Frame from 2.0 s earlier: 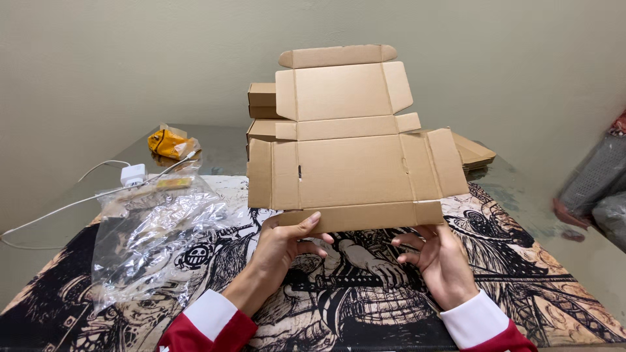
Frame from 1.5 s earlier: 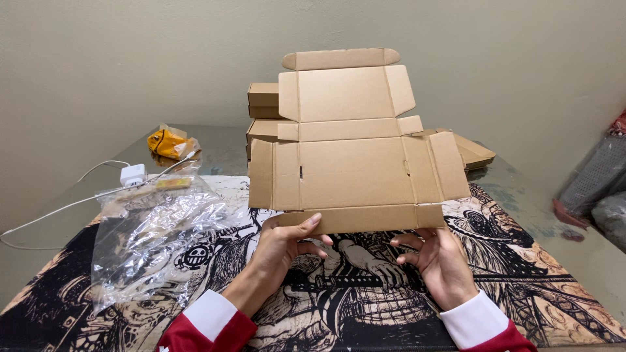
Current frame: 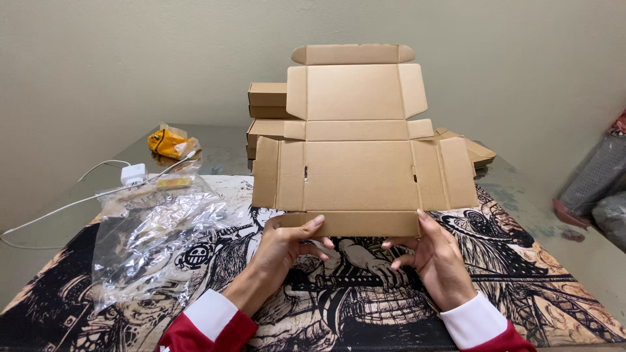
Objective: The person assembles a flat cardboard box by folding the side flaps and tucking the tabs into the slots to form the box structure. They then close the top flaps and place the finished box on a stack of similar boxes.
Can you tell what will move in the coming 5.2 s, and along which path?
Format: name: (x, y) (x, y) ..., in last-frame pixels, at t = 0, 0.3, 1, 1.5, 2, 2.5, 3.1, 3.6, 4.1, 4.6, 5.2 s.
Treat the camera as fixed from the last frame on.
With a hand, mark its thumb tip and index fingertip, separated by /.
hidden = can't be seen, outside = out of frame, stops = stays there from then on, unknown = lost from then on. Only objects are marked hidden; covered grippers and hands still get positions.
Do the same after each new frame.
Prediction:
brown cardboard box blank: (358, 151) (362, 153) (362, 157) (363, 155) (360, 157) (362, 159) (363, 159) (364, 159) (365, 161) (356, 164) (357, 167)
left hand: (321, 224)/(325, 228) (322, 225)/(328, 229) (304, 204)/(328, 210) (310, 207)/(334, 206) (334, 224)/(306, 228) (312, 204)/(336, 212) (318, 209)/(335, 219) (316, 206)/(336, 215) (317, 205)/(328, 217) (335, 219)/(340, 227) (326, 217)/(320, 238)
right hand: (420, 215)/(399, 209) (424, 214)/(399, 210) (424, 217)/(410, 216) (422, 217)/(407, 217) (411, 219)/(399, 229) (419, 219)/(404, 219) (419, 218)/(406, 221) (418, 218)/(412, 232) (418, 219)/(408, 225) (416, 218)/(400, 223) (406, 219)/(391, 225)

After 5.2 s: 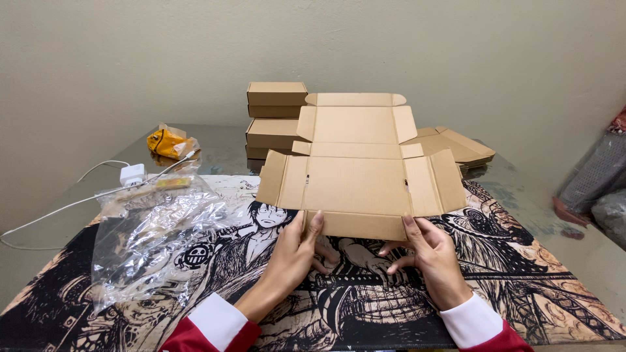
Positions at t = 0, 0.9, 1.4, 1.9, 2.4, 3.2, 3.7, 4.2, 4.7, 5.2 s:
brown cardboard box blank: (356, 166) (369, 159) (371, 160) (374, 162) (374, 159) (369, 160) (367, 172) (362, 178) (354, 180) (357, 177)
left hand: (325, 216)/(319, 238) (335, 221)/(316, 238) (337, 224)/(320, 240) (340, 228)/(326, 243) (338, 225)/(309, 242) (329, 216)/(327, 230) (324, 217)/(306, 224) (336, 223)/(318, 187) (303, 216)/(307, 195) (317, 209)/(311, 193)
right hand: (406, 219)/(390, 224) (418, 216)/(427, 198) (421, 217)/(432, 197) (422, 221)/(440, 201) (421, 213)/(428, 198) (411, 216)/(423, 192) (448, 211)/(433, 206) (439, 211)/(424, 205) (434, 212)/(419, 220) (416, 217)/(415, 192)

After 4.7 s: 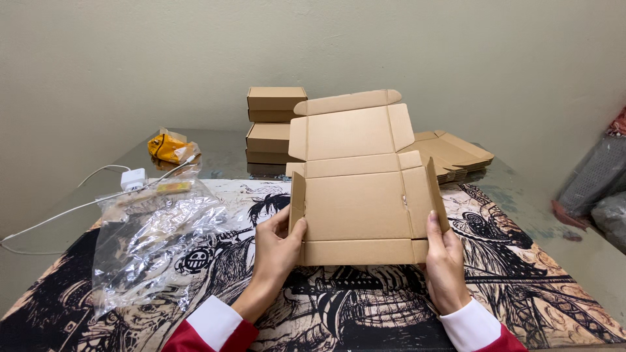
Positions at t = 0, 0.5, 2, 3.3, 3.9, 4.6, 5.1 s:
brown cardboard box blank: (353, 184) (357, 180) (360, 214) (360, 222) (357, 230) (368, 246) (367, 247)
left hand: (303, 220)/(307, 198) (317, 213)/(311, 197) (316, 222)/(315, 217) (315, 225)/(319, 199) (313, 215)/(313, 220) (320, 221)/(316, 230) (324, 220)/(322, 227)
right hand: (432, 215)/(418, 223) (415, 220)/(414, 196) (423, 224)/(427, 203) (417, 226)/(421, 195) (418, 225)/(414, 203) (422, 228)/(428, 197) (418, 227)/(420, 196)

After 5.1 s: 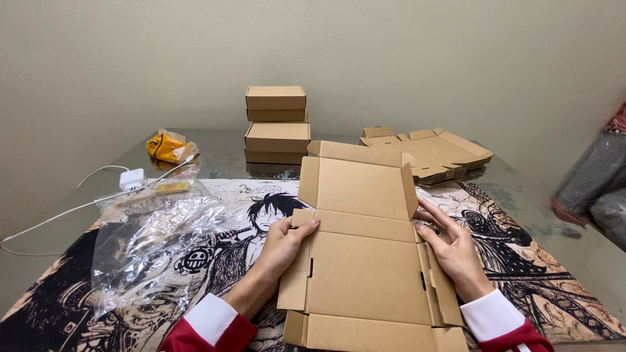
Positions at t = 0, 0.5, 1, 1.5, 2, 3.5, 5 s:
brown cardboard box blank: (366, 245) (367, 244) (368, 256) (347, 267) (353, 266) (355, 263) (361, 270)
left hand: (323, 219)/(321, 226) (317, 221)/(316, 224) (293, 184)/(317, 202) (298, 197)/(321, 212) (302, 211)/(308, 216) (294, 219)/(293, 212) (295, 225)/(290, 206)
right hand: (417, 225)/(419, 194) (420, 226)/(427, 196) (405, 241)/(403, 213) (393, 244)/(386, 219) (393, 213)/(382, 201) (389, 211)/(380, 187) (391, 207)/(390, 202)

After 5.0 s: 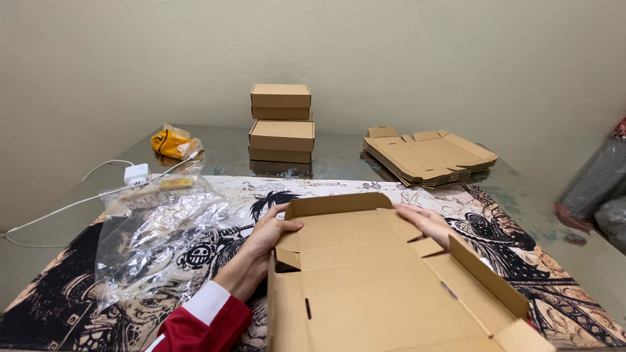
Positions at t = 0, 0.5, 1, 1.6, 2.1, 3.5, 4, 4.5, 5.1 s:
brown cardboard box blank: (364, 271) (364, 246) (360, 244) (365, 246) (363, 244) (354, 228) (341, 192) (365, 194) (368, 200)
left hand: (298, 224)/(293, 205) (284, 218)/(268, 199) (291, 219)/(270, 189) (321, 225)/(319, 178) (331, 239)/(340, 228) (306, 208)/(313, 212) (308, 204)/(305, 195) (340, 239)/(330, 187) (345, 253)/(345, 203)
right hand: (395, 209)/(394, 203) (480, 186)/(470, 172) (365, 255)/(354, 231) (363, 252)/(354, 230) (365, 252)/(355, 231) (395, 237)/(409, 198) (396, 221)/(410, 203) (415, 212)/(384, 200) (413, 217)/(410, 202)

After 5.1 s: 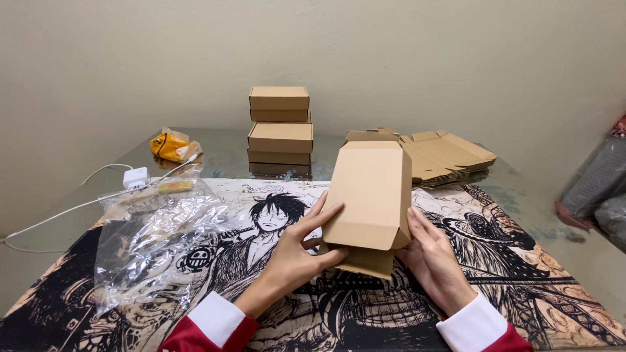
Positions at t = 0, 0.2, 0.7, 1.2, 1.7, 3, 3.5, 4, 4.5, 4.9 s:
brown cardboard box blank: (366, 200) (365, 200) (368, 203) (366, 201) (363, 201) (335, 184) (336, 178) (339, 176) (342, 166) (352, 169)
left hand: (343, 254)/(343, 205) (340, 255)/(343, 206) (336, 260)/(350, 211) (337, 255)/(347, 212) (341, 251)/(346, 215) (300, 211)/(293, 219) (305, 217)/(305, 222) (311, 221)/(318, 219) (318, 215)/(309, 201) (333, 230)/(327, 239)
right hand: (411, 217)/(409, 202) (406, 219)/(411, 192) (401, 222)/(401, 199) (399, 222)/(402, 197) (399, 221)/(402, 195) (389, 229)/(405, 191) (416, 214)/(406, 204) (428, 211)/(416, 204) (417, 216)/(414, 206) (400, 221)/(405, 200)

